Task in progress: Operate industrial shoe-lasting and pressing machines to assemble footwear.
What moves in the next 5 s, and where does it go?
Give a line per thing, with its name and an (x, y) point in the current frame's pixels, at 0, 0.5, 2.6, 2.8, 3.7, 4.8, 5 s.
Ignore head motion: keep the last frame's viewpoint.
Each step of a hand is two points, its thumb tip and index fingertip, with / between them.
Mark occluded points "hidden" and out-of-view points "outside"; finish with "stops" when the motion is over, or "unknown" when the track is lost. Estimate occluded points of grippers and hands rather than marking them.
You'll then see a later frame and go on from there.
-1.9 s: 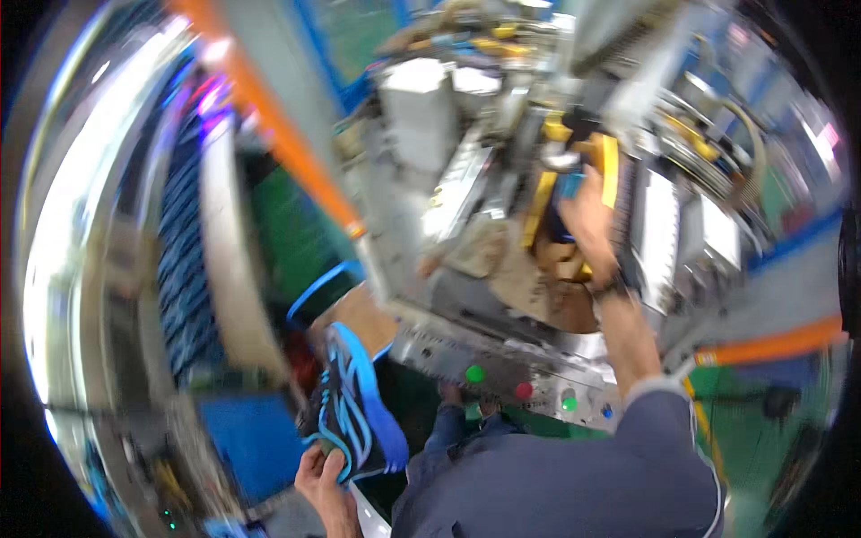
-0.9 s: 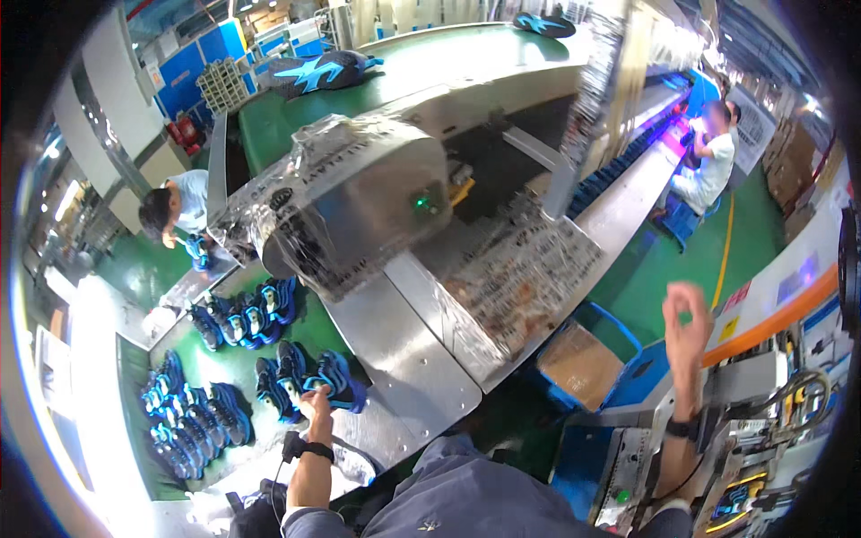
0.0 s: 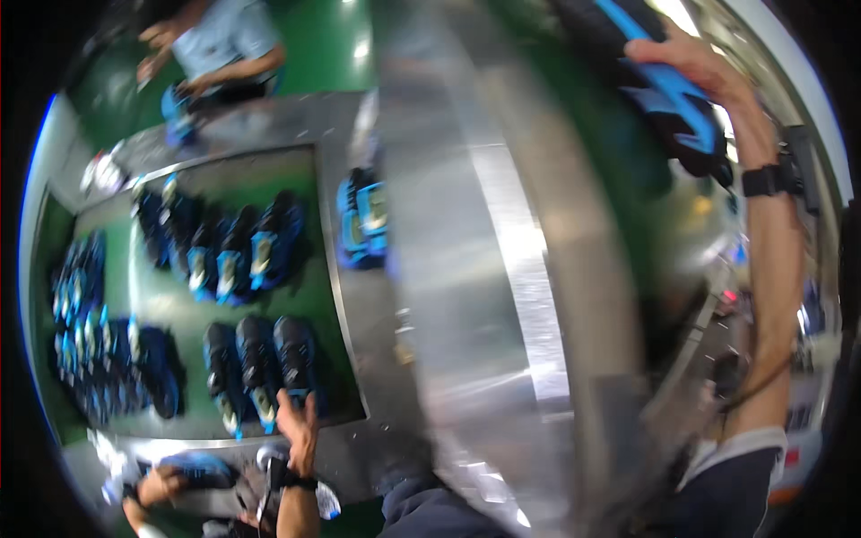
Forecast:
black and blue sneaker: (296, 360) hidden hidden hidden (244, 428) stops
black and blue sneaker: (659, 83) (828, 302) outside outside outside hidden hidden
black and blue sneaker: hidden hidden outside outside (310, 449) (255, 446) (246, 445)
black and blue sneaker: (797, 298) (797, 298) (797, 298) (797, 298) (797, 298) (693, 139) (768, 245)
left hand: (317, 391)/(297, 389) (459, 471)/(455, 448) outside outside (321, 485)/(307, 467) (311, 425)/(287, 396) (397, 524)/(395, 497)
right hand: (644, 52)/(645, 25) (831, 267)/(842, 223) outside outside outside (711, 192)/(723, 167) (764, 373)/(830, 324)

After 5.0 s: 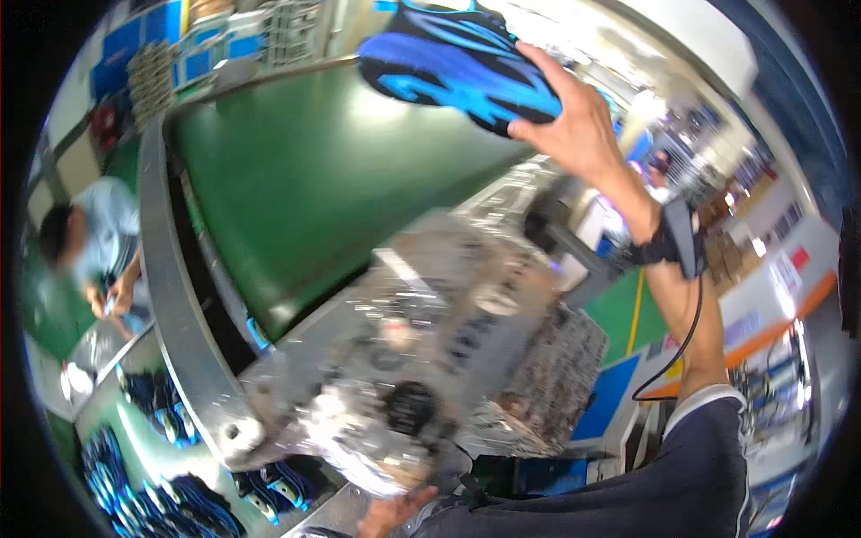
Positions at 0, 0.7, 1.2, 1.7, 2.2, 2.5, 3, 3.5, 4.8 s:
black and blue sneaker: (457, 70) (704, 505) outside outside (678, 521) (696, 523) (696, 523) (696, 523) hidden
black and blue sneaker: hidden outside outside (690, 524) (705, 510) (655, 516) outside (336, 524) hidden
black and blue sneaker: (234, 90) (234, 90) (234, 90) (234, 90) (234, 90) (234, 90) (234, 90) (234, 90) (305, 97)
left hand: (431, 496)/(415, 475) (685, 490)/(687, 483) outside/(684, 537) (683, 518)/(680, 515) (688, 511)/(682, 503) (629, 529)/(624, 522) outside (315, 522)/(311, 523) outside/(422, 535)
right hand: (514, 123)/(522, 45) (704, 535)/(714, 500) outside unknown

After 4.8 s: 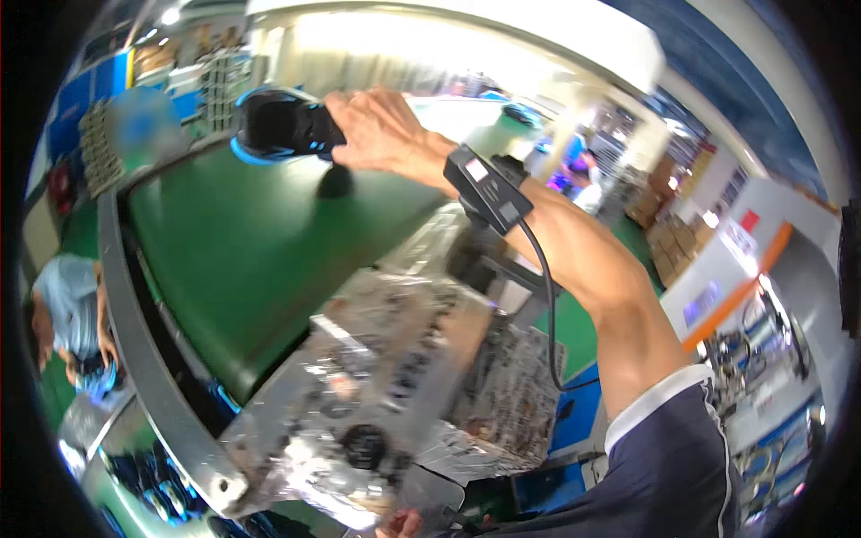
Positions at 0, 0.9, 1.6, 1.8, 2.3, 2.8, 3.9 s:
black and blue sneaker: (285, 125) (690, 499) hidden outside (691, 508) (702, 504) hidden
black and blue sneaker: hidden (739, 523) (707, 503) (707, 505) (719, 495) outside outside
left hand: (418, 517)/(410, 509) (688, 508)/(692, 495) (694, 511)/(693, 501) (691, 503)/(688, 501) (685, 505)/(680, 500) outside outside
right hand: (344, 142)/(347, 113) (684, 521)/(700, 506) unknown

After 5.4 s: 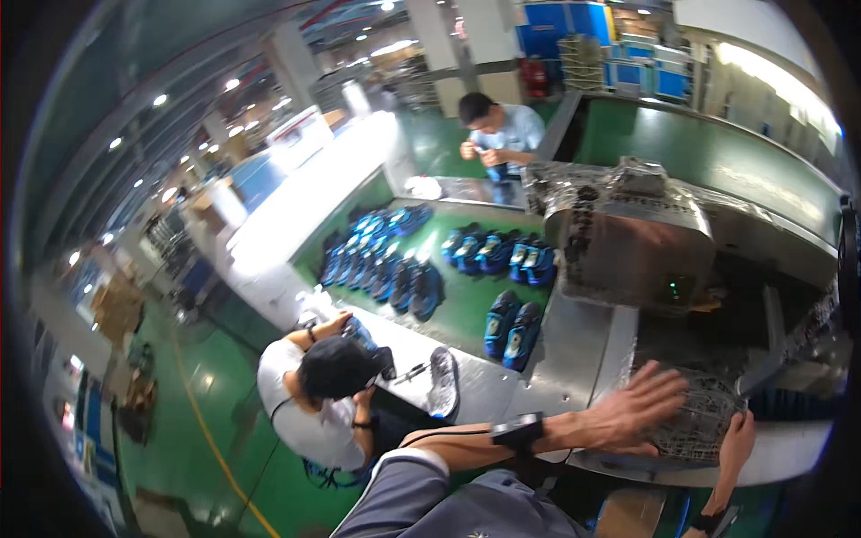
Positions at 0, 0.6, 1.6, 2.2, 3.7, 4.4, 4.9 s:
left hand: (651, 451)/(680, 398) (649, 456)/(676, 415) (647, 457)/(671, 414) (647, 458)/(671, 415) (649, 460)/(671, 418) (649, 458)/(670, 416) (699, 296)/(707, 258)
right hand: (736, 412)/(745, 409) (736, 408)/(748, 401) (732, 419)/(745, 411) (731, 421)/(744, 413) (734, 418)/(745, 411) (733, 417)/(744, 410) (733, 430)/(747, 421)

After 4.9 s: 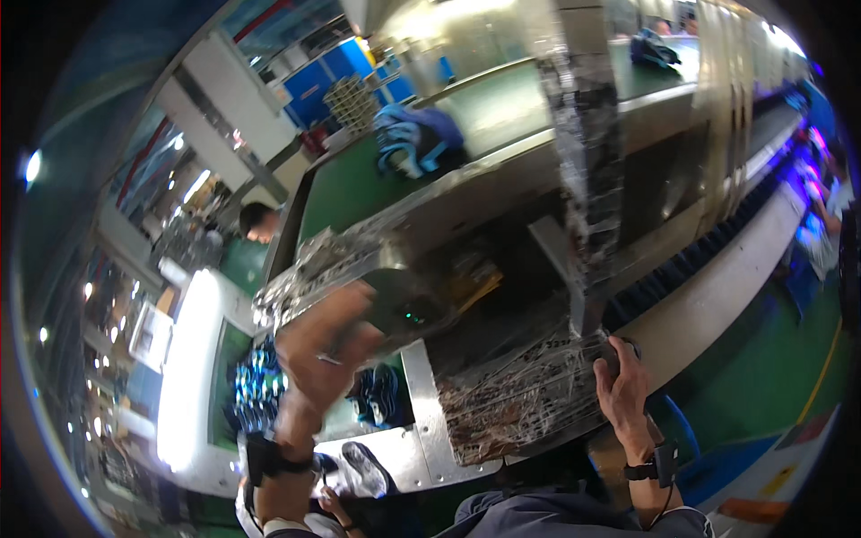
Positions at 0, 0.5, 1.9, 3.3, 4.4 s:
black and blue sneaker: (418, 141) hidden (524, 381) (556, 505) hidden
left hand: (377, 340)/(359, 303) (434, 128)/(432, 109) (413, 297)/(410, 275) (486, 445)/(500, 399) unknown
right hand: (602, 361)/(614, 340) (590, 352)/(598, 343) (561, 451)/(628, 359) (542, 517)/(593, 505) unknown

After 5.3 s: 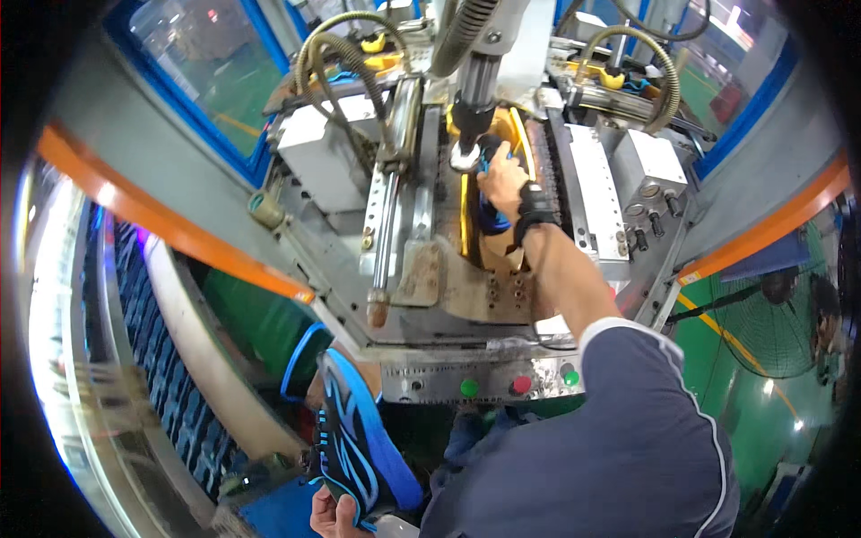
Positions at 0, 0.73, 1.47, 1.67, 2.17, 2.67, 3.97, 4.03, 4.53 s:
black and blue sneaker: (361, 437) outside outside outside hidden hidden hidden hidden hidden
black and blue sneaker: hidden hidden hidden hidden hidden hidden (617, 166) (613, 166) (627, 275)
black and blue sneaker: hidden hidden hidden hidden hidden hidden (748, 248) (746, 239) (615, 172)
left hand: (349, 495)/(347, 485) outside outside outside outside outside (630, 180)/(612, 172) (621, 179)/(607, 170) (617, 314)/(597, 301)
right hand: (482, 179)/(504, 151) (441, 364)/(432, 359) unknown

